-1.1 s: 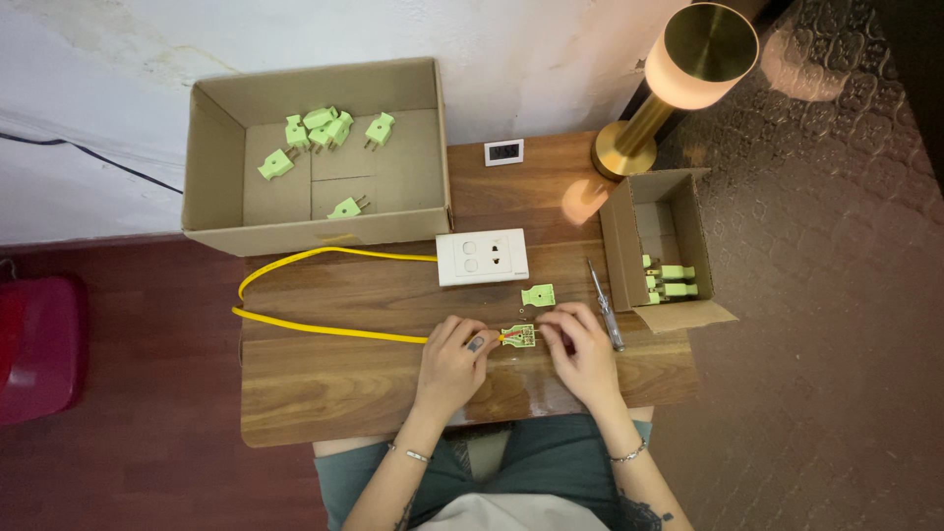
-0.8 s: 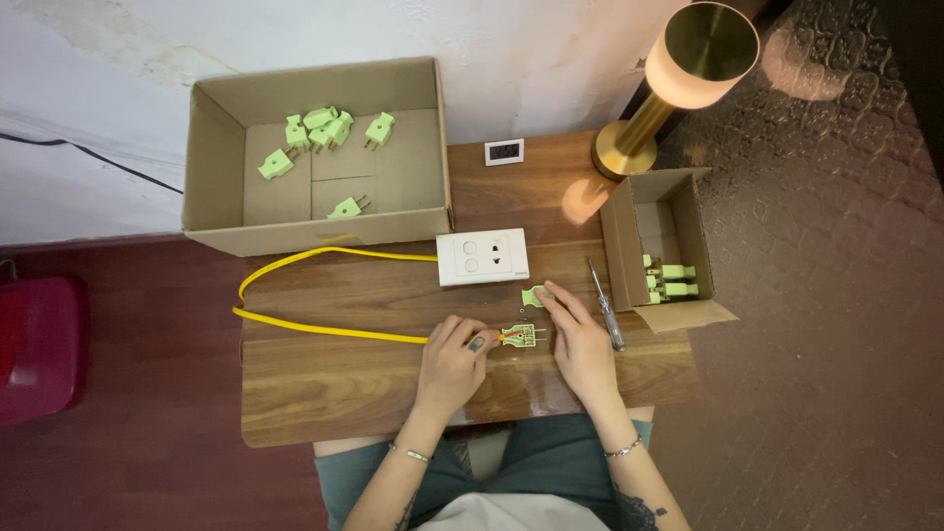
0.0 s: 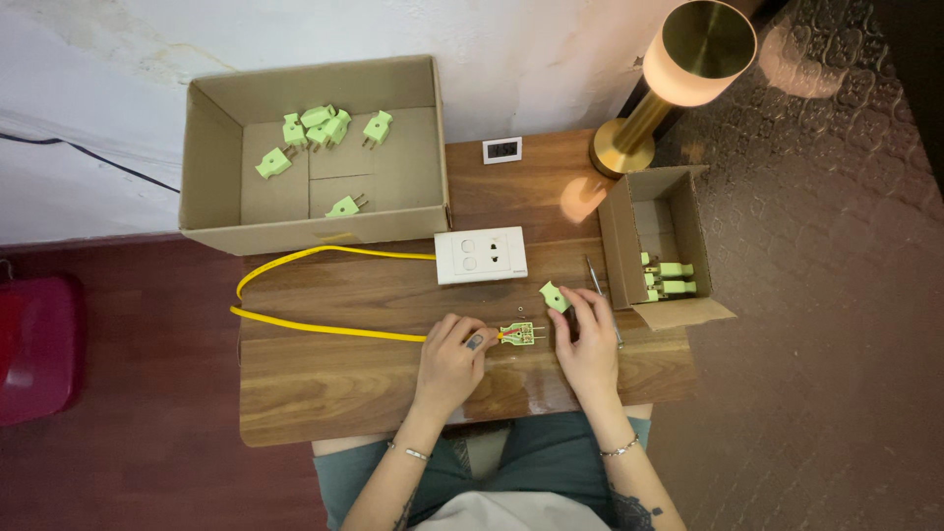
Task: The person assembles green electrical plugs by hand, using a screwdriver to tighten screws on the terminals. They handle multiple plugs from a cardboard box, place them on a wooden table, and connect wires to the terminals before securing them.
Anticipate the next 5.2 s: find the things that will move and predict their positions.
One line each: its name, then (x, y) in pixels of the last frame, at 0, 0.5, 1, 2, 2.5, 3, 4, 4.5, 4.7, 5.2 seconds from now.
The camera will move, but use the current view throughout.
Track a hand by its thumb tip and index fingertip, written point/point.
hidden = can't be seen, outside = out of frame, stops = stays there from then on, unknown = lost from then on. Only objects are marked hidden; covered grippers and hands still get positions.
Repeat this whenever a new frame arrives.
green plug cover: (555, 296) (555, 299) (520, 333) (517, 334) (517, 336) (517, 338) (519, 336) stops
left hand: (485, 338)/(492, 340) (486, 337)/(493, 340) (488, 338)/(492, 340) (497, 339)/(493, 339) (506, 346)/(507, 330) (506, 348)/(505, 332) (517, 354)/(509, 341) (507, 352)/(505, 349) (507, 352)/(505, 349) (516, 339)/(519, 338)
right hand: (555, 311)/(562, 290) (554, 314)/(564, 287) (525, 349)/(522, 322) (526, 347)/(520, 321) (526, 350)/(524, 325) (522, 352)/(520, 328) (532, 348)/(528, 342) (526, 348)/(526, 335) stops

